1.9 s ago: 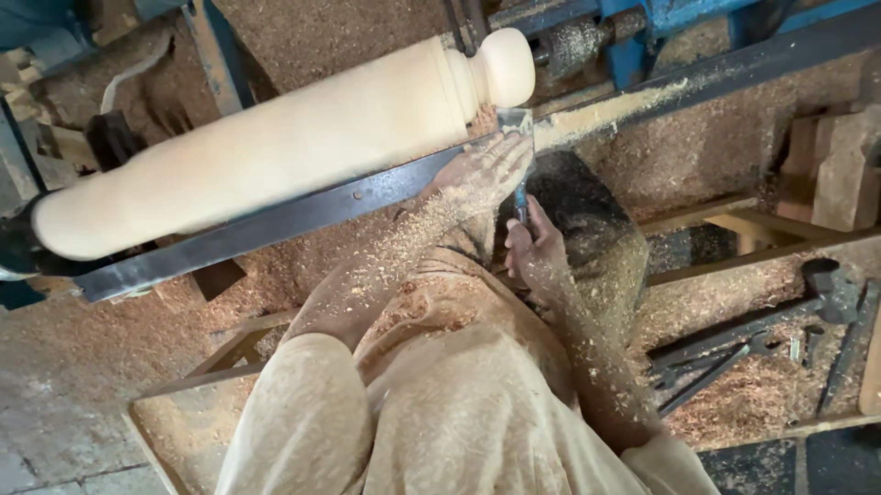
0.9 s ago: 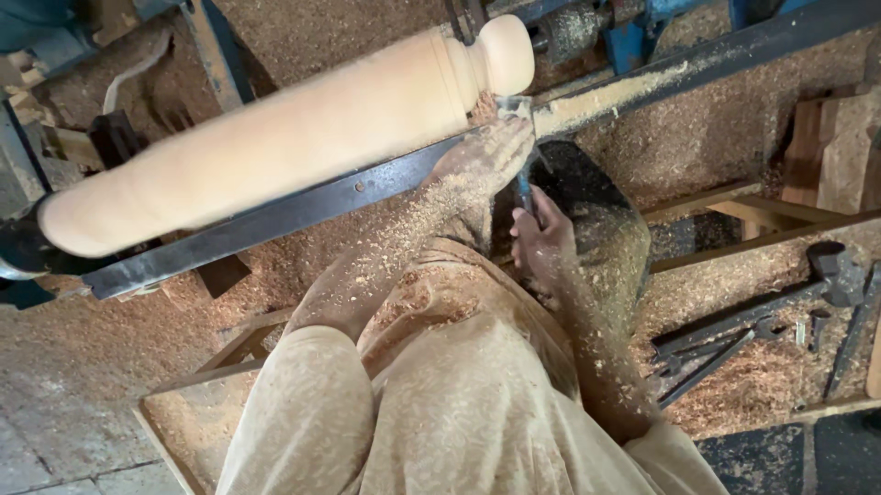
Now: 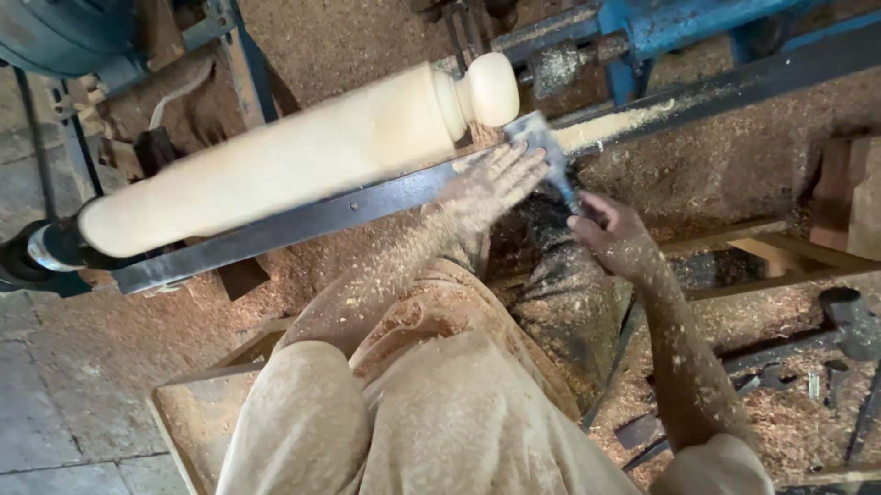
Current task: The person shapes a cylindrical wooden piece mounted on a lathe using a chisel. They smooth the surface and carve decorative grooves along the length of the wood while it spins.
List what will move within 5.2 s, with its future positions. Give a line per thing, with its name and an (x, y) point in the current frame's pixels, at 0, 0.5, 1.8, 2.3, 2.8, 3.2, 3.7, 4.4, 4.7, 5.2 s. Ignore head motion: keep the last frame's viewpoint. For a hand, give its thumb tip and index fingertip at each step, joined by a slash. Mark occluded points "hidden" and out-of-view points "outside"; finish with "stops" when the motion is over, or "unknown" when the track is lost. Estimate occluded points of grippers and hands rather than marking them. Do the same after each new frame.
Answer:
wide flat chisel with wooden handle: (560, 176) (731, 302) (622, 457) stops
reddish sandpaper strip: hidden hidden hidden hidden (538, 237) (457, 167) (446, 179) (454, 176) (452, 175) (460, 180)
left hand: (525, 198)/(533, 160) (535, 99)/(518, 52) (479, 428)/(484, 403) (514, 470)/(538, 445) (530, 217)/(564, 181) (450, 126)/(491, 98) (401, 117)/(432, 95) (401, 117)/(420, 98) (378, 131)/(388, 110) (397, 121)/(412, 106)
right hand: (576, 224)/(582, 194) (680, 337)/(693, 343) outside outside (555, 287)/(558, 283) (463, 190)/(465, 202) (447, 196)/(442, 183) (453, 188)/(453, 188) (453, 192)/(457, 192) (456, 190)/(455, 183)

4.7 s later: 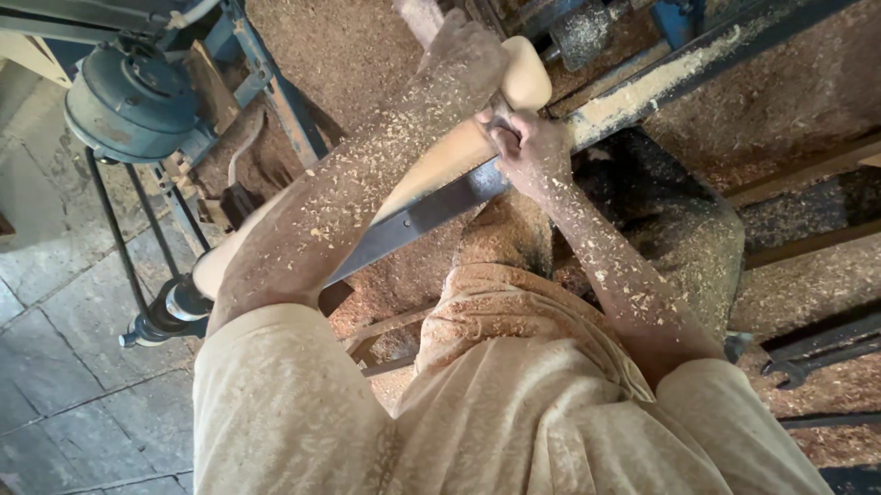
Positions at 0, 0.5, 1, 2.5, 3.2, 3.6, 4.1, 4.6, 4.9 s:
reddish sandpaper strip: (496, 107) (503, 107) (491, 110) (499, 119) (510, 121) (501, 133) (531, 130) (489, 127) (505, 113)
left hand: (417, 78)/(421, 54) (431, 59)/(442, 40) (497, 87)/(500, 84) (485, 98)/(484, 92) (507, 92)/(502, 85) (475, 112)/(513, 92) (394, 102)/(486, 74) (479, 105)/(502, 64) (493, 90)/(507, 58)
right hand: (500, 128)/(504, 128) (502, 123)/(500, 116) (504, 130)/(502, 124) (507, 138)/(500, 116) (509, 120)/(526, 127) (504, 113)/(522, 127) (533, 115)/(536, 111) (503, 144)/(497, 125) (508, 122)/(503, 121)

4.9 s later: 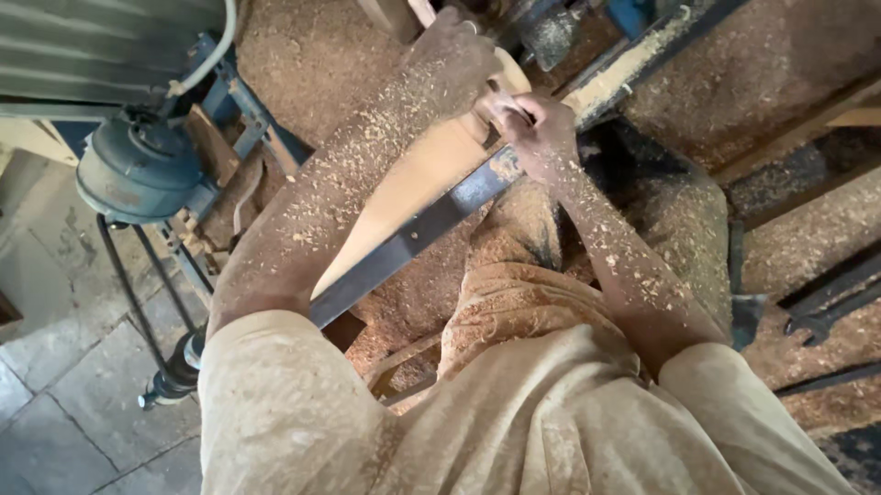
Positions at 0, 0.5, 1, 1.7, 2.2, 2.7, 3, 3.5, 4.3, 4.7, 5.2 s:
reddish sandpaper strip: (493, 104) (491, 100) (480, 114) (499, 113) (509, 89) (533, 70) (526, 78) (518, 82) (531, 68) (542, 48) (526, 63)
left hand: (478, 88)/(488, 55) (488, 79)/(488, 52) (489, 76)/(483, 58) (493, 65)/(490, 48) (508, 43)/(505, 49) (529, 31)/(528, 32) (512, 43)/(511, 44) (514, 43)/(510, 45) (524, 72)/(527, 30) (531, 55)/(519, 8) (518, 51)/(506, 35)
right hand: (497, 110)/(492, 110) (509, 105)/(514, 112) (500, 159)/(500, 111) (515, 123)/(506, 100) (512, 108)/(527, 108) (536, 95)/(553, 103) (526, 101)/(543, 106) (518, 97)/(537, 103) (534, 95)/(548, 104) (539, 71)/(554, 81) (529, 100)/(528, 65)

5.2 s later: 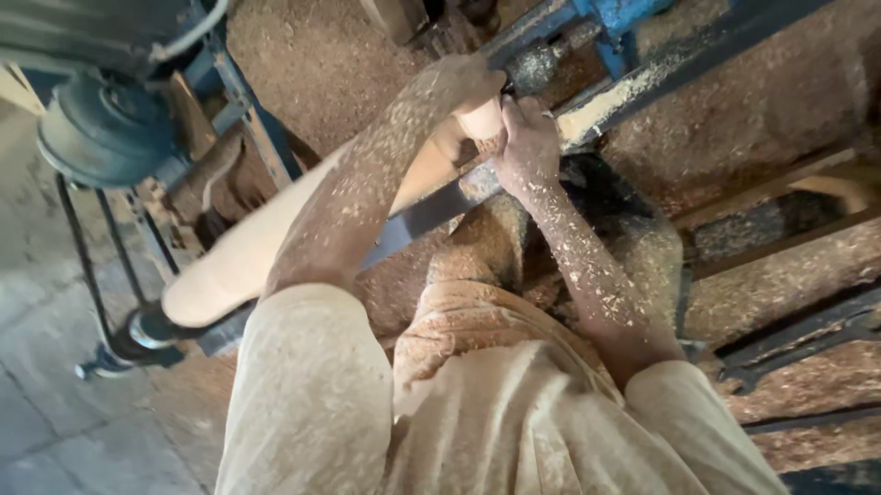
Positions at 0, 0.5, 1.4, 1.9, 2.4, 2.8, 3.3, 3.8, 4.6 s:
reddish sandpaper strip: (507, 94) (478, 102) (479, 89) (483, 98) (475, 100) (486, 96) (483, 100) (479, 102) (496, 95)
left hand: (501, 80)/(492, 63) (482, 90)/(473, 60) (478, 89)/(478, 68) (480, 98)/(477, 51) (477, 102)/(470, 55) (478, 89)/(472, 84) (486, 92)/(480, 51) (485, 103)/(478, 57) (487, 75)/(491, 39)
right hand: (506, 130)/(507, 97) (487, 151)/(493, 108) (489, 144)/(488, 107) (489, 156)/(491, 115) (485, 154)/(489, 119) (499, 119)/(493, 108) (501, 149)/(498, 103) (493, 154)/(494, 113) (509, 116)/(502, 102)

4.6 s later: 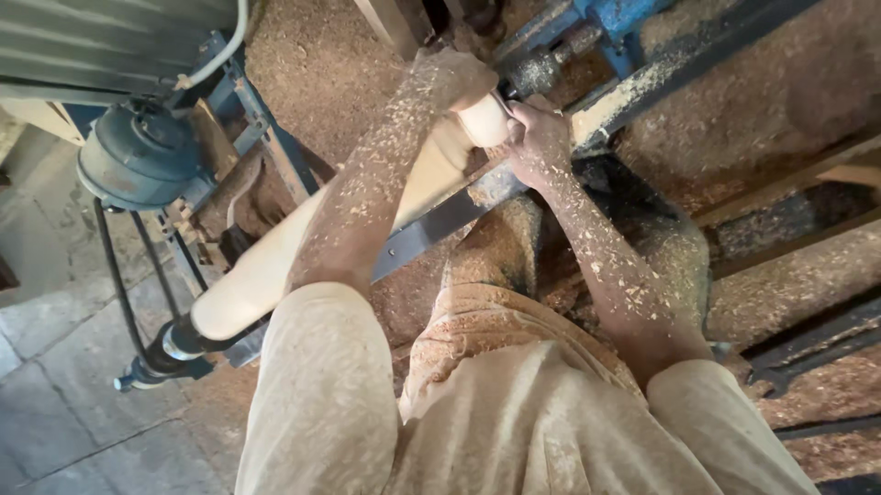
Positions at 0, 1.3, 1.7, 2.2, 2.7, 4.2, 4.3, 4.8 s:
wide flat chisel with wooden handle: (719, 352) (719, 352) (719, 352) (638, 388) (592, 398) (544, 441) (548, 446) (499, 479)
reddish sandpaper strip: (501, 102) (596, 305) (448, 347) (332, 400) (327, 395) (489, 423) (486, 413) (486, 413)
long narrow flat steel chisel: (827, 426) (831, 439) (811, 388) (677, 350) (631, 372) (556, 471) (562, 463) outside
slim dark steel turning gouge: hidden (710, 335) (710, 335) (663, 357) (617, 378) (542, 389) (542, 395) (543, 468)
left hand: (491, 83)/(493, 48) (582, 324)/(580, 308) (414, 387)/(420, 374) (322, 419)/(316, 414) (317, 405)/(314, 399) outside outside outside
right hand: (515, 122)/(507, 109) (846, 393)/(878, 450) (779, 375)/(796, 362) (649, 366)/(675, 356) (607, 384)/(633, 382) (510, 426)/(533, 422) (516, 433)/(530, 429) (473, 484)/(472, 481)

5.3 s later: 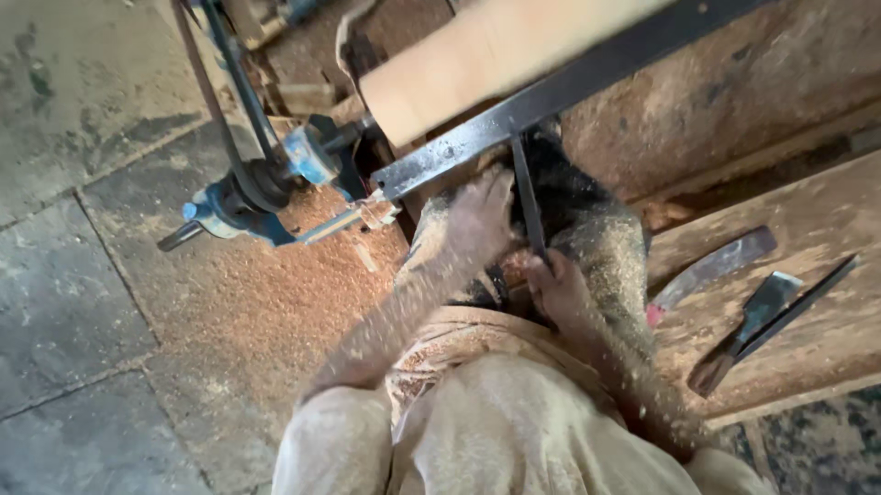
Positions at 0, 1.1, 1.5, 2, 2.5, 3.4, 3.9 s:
long narrow flat steel chisel: (530, 206) (532, 194) (532, 184) (525, 186) (504, 195) (480, 209) (490, 212)
left hand: (513, 211)/(518, 182) (501, 150)/(524, 116) (502, 145)/(520, 111) (494, 146)/(506, 115) (468, 157)/(479, 125) (438, 166)/(450, 139) (428, 172)/(445, 143)
right hand: (531, 261)/(530, 270) (537, 234)/(540, 202) (539, 223)/(540, 190) (534, 225)/(532, 187) (515, 232)/(512, 198) (495, 241)/(489, 208) (503, 232)/(493, 199)

